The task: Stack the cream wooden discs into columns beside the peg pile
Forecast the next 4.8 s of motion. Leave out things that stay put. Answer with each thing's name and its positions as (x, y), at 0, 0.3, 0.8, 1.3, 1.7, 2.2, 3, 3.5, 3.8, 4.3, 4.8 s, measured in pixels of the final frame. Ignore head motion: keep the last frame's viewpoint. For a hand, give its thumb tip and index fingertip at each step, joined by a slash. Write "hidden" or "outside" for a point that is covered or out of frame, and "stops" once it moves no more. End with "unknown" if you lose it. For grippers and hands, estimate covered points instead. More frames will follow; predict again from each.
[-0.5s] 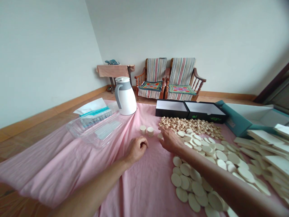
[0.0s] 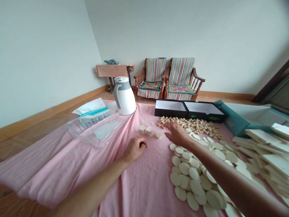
cream wooden disc: (180, 133) (181, 132) (175, 130) (159, 133) (158, 135) (158, 135) (158, 135) hidden hidden hidden hidden
cream wooden disc: hidden (173, 137) (173, 137) (173, 137) (173, 136) (173, 136) (164, 135) (158, 134) stops
right hand: (167, 133)/(164, 127) (185, 134)/(178, 131) (176, 132)/(173, 130) (158, 135)/(159, 132) (161, 131)/(163, 128) (176, 138)/(172, 135) (165, 134)/(156, 131) (159, 139)/(157, 128) (159, 138)/(156, 128) (182, 136)/(178, 134) (177, 135)/(174, 132)

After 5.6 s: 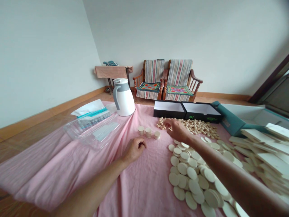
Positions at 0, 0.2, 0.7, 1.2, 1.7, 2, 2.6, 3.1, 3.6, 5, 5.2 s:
cream wooden disc: hidden (175, 136) (171, 133) (157, 133) (157, 133) (157, 133) (157, 133) hidden hidden hidden hidden
cream wooden disc: (172, 148) (172, 148) (172, 148) (172, 148) (172, 148) (169, 146) (166, 138) (157, 132) stops
left hand: (141, 146)/(147, 148) (141, 146)/(147, 149) (141, 146)/(147, 149) (141, 146)/(146, 148) (142, 146)/(147, 149) (141, 146)/(146, 149) (141, 146)/(147, 149) (141, 146)/(147, 149) (141, 146)/(146, 148) (167, 146)/(175, 145) (170, 148)/(179, 146)
right hand: (170, 130)/(165, 128) (177, 134)/(175, 135) (173, 135)/(172, 133) (159, 133)/(158, 129) (172, 147)/(172, 145) (170, 138)/(165, 135) (167, 141)/(166, 138) (157, 132)/(158, 130) (197, 135)/(197, 140) (202, 140)/(200, 143) (201, 140)/(200, 143)

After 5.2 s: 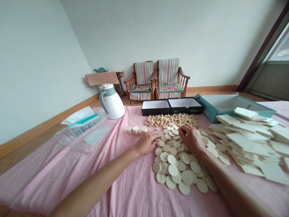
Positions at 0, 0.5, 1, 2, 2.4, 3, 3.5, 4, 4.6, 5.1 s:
cream wooden disc: (158, 139) (134, 139) (131, 144) (126, 140) (126, 140) hidden hidden hidden hidden hidden
cream wooden disc: (162, 143) (162, 143) (162, 143) (160, 144) (147, 140) (127, 139) (127, 140) (126, 139) hidden hidden
cream wooden disc: hidden hidden hidden hidden (159, 146) (159, 146) (159, 146) (158, 146) (138, 145) (135, 146)
left hand: (155, 142)/(163, 139) (133, 142)/(137, 142) (131, 146)/(137, 142) (160, 148)/(164, 143) (148, 144)/(152, 138) (129, 141)/(128, 139) (128, 142)/(129, 136) (153, 149)/(159, 145) (138, 143)/(141, 139) (134, 149)/(137, 148)

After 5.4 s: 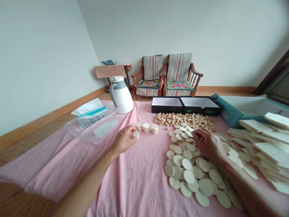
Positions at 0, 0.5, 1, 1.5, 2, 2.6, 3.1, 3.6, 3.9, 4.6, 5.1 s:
cream wooden disc: (171, 154) (171, 154) (171, 154) (171, 153) (137, 134) (136, 134) (135, 134) (135, 134) (135, 134) hidden hidden
cream wooden disc: hidden hidden hidden hidden (170, 154) (170, 154) (170, 154) (168, 154) (162, 152) (138, 133) (135, 134)
left hand: (134, 137)/(137, 133) (139, 137)/(141, 135) (169, 158)/(177, 154) (170, 159)/(174, 152) (136, 138)/(140, 132) (136, 135)/(138, 129) (170, 160)/(175, 155) (167, 160)/(172, 154) (166, 158)/(166, 148) (139, 136)/(141, 132) (137, 135)/(140, 130)

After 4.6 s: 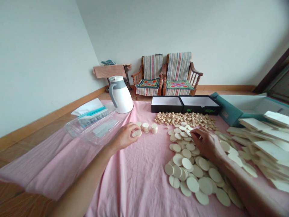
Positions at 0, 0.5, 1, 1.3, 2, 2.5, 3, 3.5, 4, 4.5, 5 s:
cream wooden disc: (169, 169) (169, 169) (169, 169) (162, 158) (152, 150) (132, 132) (135, 133) stops
left hand: (139, 136)/(141, 132) (137, 135)/(140, 130) (170, 178)/(174, 167) (157, 160)/(167, 160) (150, 153)/(155, 148) (133, 134)/(137, 128) (131, 138)/(137, 129) (132, 136)/(138, 129) (184, 196)/(188, 172) (189, 189)/(189, 174) (161, 163)/(164, 152)

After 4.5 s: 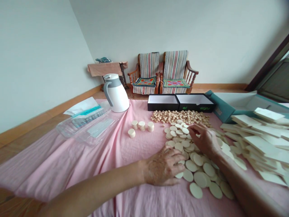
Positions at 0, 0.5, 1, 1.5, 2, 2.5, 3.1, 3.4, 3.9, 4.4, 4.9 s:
cream wooden disc: hidden (153, 152) (154, 153) (156, 160) (155, 157) (148, 152) (148, 152) (148, 152) (146, 148) (130, 129) (130, 130)
cream wooden disc: hidden hidden hidden (148, 153) (147, 154) (129, 130) (130, 131) (130, 131) (130, 131) hidden hidden
left hand: (184, 185)/(184, 170) (157, 161)/(160, 150) (156, 163)/(157, 150) (152, 160)/(157, 152) (154, 161)/(156, 155) (127, 132)/(130, 128) (128, 131)/(134, 127) (148, 158)/(150, 150) (147, 152)/(149, 146) (130, 132)/(131, 127) (148, 147)/(151, 144)

